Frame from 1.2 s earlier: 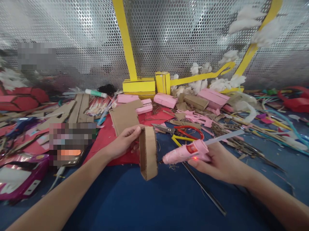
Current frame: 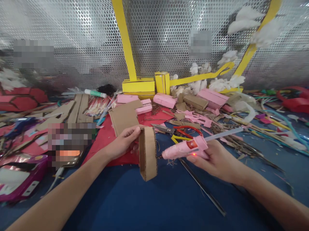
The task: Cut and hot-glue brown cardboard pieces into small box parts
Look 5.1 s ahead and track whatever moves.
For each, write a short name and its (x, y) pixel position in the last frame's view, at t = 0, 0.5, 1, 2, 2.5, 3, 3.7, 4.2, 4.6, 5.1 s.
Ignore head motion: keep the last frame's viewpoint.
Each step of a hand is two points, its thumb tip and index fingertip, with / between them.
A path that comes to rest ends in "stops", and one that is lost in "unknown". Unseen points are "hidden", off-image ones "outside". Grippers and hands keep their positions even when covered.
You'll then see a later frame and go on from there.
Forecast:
pink hot glue gun: (189, 148) (190, 144) (189, 146) (190, 142) (191, 139) (190, 141) (191, 135) (188, 133) (190, 131) (190, 130)
right hand: (186, 157)/(191, 162) (186, 154)/(190, 159) (187, 154)/(190, 159) (186, 150)/(177, 145) (187, 147)/(185, 152) (186, 149)/(192, 157) (186, 144)/(202, 157) (185, 141)/(202, 154) (186, 138)/(199, 154) (186, 138)/(201, 154)

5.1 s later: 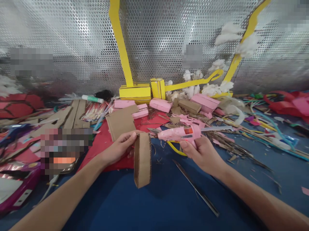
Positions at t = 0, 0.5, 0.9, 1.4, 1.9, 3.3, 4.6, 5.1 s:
pink hot glue gun: (183, 133) (183, 135) (182, 137) (182, 136) (182, 132) (182, 133) (180, 146) (187, 135)
right hand: (179, 141)/(194, 156) (179, 143)/(194, 156) (179, 144)/(194, 157) (179, 144)/(191, 156) (180, 140)/(191, 156) (180, 141)/(192, 155) (180, 154)/(188, 161) (186, 143)/(194, 156)

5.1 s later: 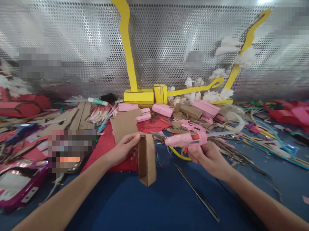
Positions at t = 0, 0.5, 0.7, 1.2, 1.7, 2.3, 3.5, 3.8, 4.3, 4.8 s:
small brown cardboard box: (147, 159) (149, 154) (149, 154) (156, 142) (163, 149) (164, 150) (159, 132) (161, 132) (168, 135) (169, 136)
pink hot glue gun: (189, 139) (192, 136) (190, 138) (196, 131) (196, 130) (196, 130) (189, 136) (181, 139) (175, 142) (173, 143)
left hand: (141, 134)/(147, 140) (142, 132)/(144, 138) (141, 133)/(145, 134) (141, 134)/(143, 128) (144, 146)/(148, 133) (145, 146)/(151, 138) (145, 136)/(146, 128) (149, 140)/(149, 131) (155, 144)/(155, 135) (156, 147)/(157, 137)
right hand: (188, 147)/(196, 160) (189, 143)/(198, 160) (188, 144)/(197, 160) (193, 138)/(200, 155) (192, 137)/(200, 154) (193, 136)/(201, 153) (187, 144)/(195, 159) (179, 149)/(191, 159) (177, 151)/(183, 157) (175, 150)/(174, 151)

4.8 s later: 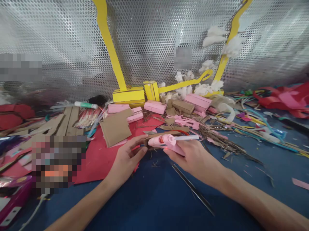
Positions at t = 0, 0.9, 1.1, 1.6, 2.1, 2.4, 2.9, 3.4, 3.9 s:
small brown cardboard box: (160, 134) (148, 143) (149, 143) (151, 143) (153, 141) (154, 141) (156, 141) (157, 140) (159, 139)
pink hot glue gun: (164, 141) (165, 140) (165, 139) (167, 138) (171, 138) (173, 137) (176, 136) (181, 134) (183, 134)
right hand: (167, 148)/(167, 150) (167, 147)/(165, 147) (168, 147)/(172, 151) (170, 146)/(173, 149) (173, 145)/(176, 149) (174, 144)/(179, 149) (177, 142)/(186, 149) (181, 142)/(191, 148) (184, 142)/(194, 150)

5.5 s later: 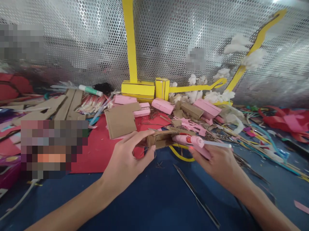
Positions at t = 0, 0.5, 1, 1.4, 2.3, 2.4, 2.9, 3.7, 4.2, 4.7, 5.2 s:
pink hot glue gun: (192, 141) (193, 139) (193, 139) (192, 139) (192, 140) (191, 141) (190, 143) (196, 140) (193, 141) (193, 141) (198, 139)
left hand: (152, 147)/(155, 135) (153, 147)/(156, 135) (153, 148)/(156, 135) (153, 148)/(157, 135) (153, 149)/(157, 137) (153, 148)/(157, 137) (152, 149)/(157, 138) (151, 145)/(153, 135) (157, 155)/(156, 133) (156, 157)/(165, 147) (152, 149)/(158, 137)
right hand: (192, 149)/(202, 160) (192, 147)/(198, 153) (192, 146)/(200, 154) (192, 147)/(195, 150) (191, 147)/(207, 161) (191, 149)/(206, 163) (190, 151)/(200, 163) (195, 148)/(210, 160) (193, 148)/(203, 159) (193, 149)/(202, 159) (198, 147)/(216, 160)

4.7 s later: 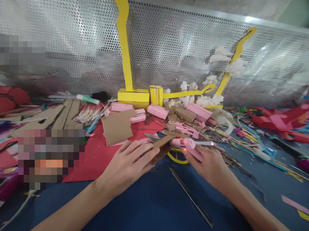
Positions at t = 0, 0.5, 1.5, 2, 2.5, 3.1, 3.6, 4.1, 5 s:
small brown cardboard box: (162, 147) (160, 144) (150, 138) (154, 133) (149, 131) (144, 130) (146, 134) stops
pink hot glue gun: (185, 144) (189, 142) (203, 135) (208, 138) (214, 141) (232, 122) (241, 137) (249, 148) (248, 146)
left hand: (151, 161)/(158, 151) (147, 153)/(152, 142) (140, 139)/(137, 138) (138, 137)/(136, 139) (134, 133)/(133, 136) (130, 132)/(129, 129) (134, 137)/(131, 130) stops
right hand: (185, 151)/(195, 160) (190, 149)/(206, 160) (200, 143)/(212, 159) unknown

